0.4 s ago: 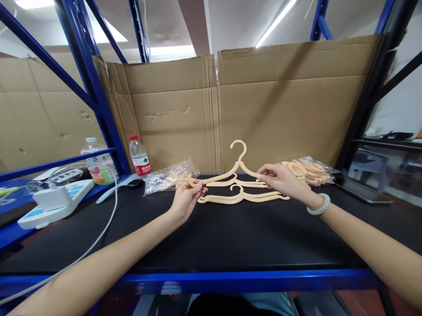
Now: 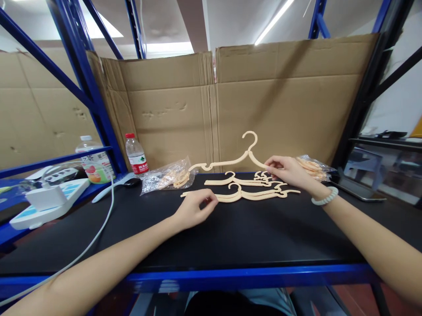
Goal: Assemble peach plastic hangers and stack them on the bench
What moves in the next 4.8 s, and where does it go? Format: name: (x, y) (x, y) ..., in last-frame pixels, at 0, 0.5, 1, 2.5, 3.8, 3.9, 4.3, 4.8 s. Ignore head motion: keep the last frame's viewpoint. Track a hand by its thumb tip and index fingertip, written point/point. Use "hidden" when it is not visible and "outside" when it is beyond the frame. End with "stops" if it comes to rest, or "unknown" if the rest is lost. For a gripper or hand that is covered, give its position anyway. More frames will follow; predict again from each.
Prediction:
peach plastic hanger body with hook: (249, 153) (238, 191) (239, 192) (242, 188) stops
peach plastic hanger end piece: (200, 166) (190, 197) (188, 197) (196, 189) stops
left hand: (218, 203)/(220, 206) (218, 224)/(232, 232) (222, 220)/(232, 216) (224, 213)/(226, 194) (221, 215)/(223, 213) stops
right hand: (264, 170)/(265, 171) (257, 197)/(260, 197) (264, 200)/(262, 200) (264, 187)/(262, 186) (280, 165)/(280, 169) (279, 168)/(280, 172) (276, 174)/(277, 179) (274, 174)/(270, 176)

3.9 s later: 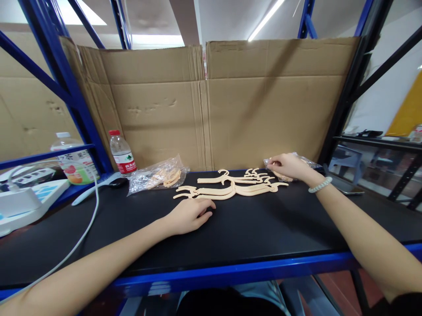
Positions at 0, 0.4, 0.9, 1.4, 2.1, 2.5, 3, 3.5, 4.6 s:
peach plastic hanger body with hook: (225, 177) (225, 177) (225, 177) (225, 177) (225, 177) (225, 177) (225, 177) (224, 177) (236, 157)
peach plastic hanger end piece: hidden hidden hidden hidden (248, 173) (249, 170) (207, 187) (192, 189) (186, 175)
left hand: (212, 213)/(214, 211) (211, 214)/(214, 211) (210, 214)/(214, 211) (209, 214)/(214, 212) (209, 214)/(214, 211) (209, 214)/(215, 212) (217, 205)/(220, 195) (215, 197)/(213, 203) (205, 188)/(205, 188)
right hand: (269, 166)/(270, 169) (266, 171)/(266, 176) (264, 171)/(261, 173) (255, 174)/(251, 175) (253, 173)/(250, 175) (254, 163)/(250, 165) (223, 184)/(224, 182) (233, 178)/(230, 178) (249, 171)/(248, 165)

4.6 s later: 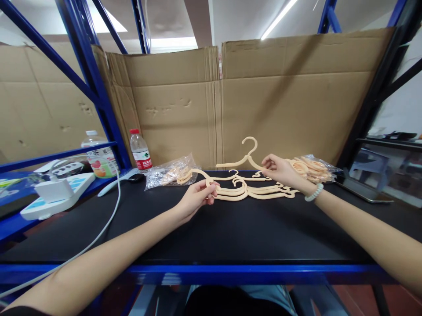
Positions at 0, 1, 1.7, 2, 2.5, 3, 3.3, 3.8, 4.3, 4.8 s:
peach plastic hanger body with hook: (249, 157) (252, 177) (252, 178) (251, 177) (251, 179) (244, 177) (245, 175) (243, 173) (246, 169) (247, 167)
peach plastic hanger end piece: (200, 173) (193, 171) (200, 172) (203, 173) (201, 172) (192, 171) (189, 172) (183, 173) (186, 172) (188, 178)
left hand: (218, 187)/(218, 187) (212, 182)/(208, 183) (214, 190)/(209, 188) (215, 190)/(209, 189) (215, 192)/(206, 188) (208, 187)/(201, 184) (207, 186)/(200, 184) (207, 183)/(201, 183) (206, 181)/(203, 182) (184, 171)/(174, 172)
right hand: (262, 172)/(261, 166) (261, 187)/(258, 192) (262, 185)/(259, 191) (261, 184)/(258, 190) (259, 186)/(256, 192) (254, 187)/(252, 193) (254, 186)/(252, 191) (253, 186)/(249, 190) (254, 184)/(254, 190) (257, 178)/(260, 185)

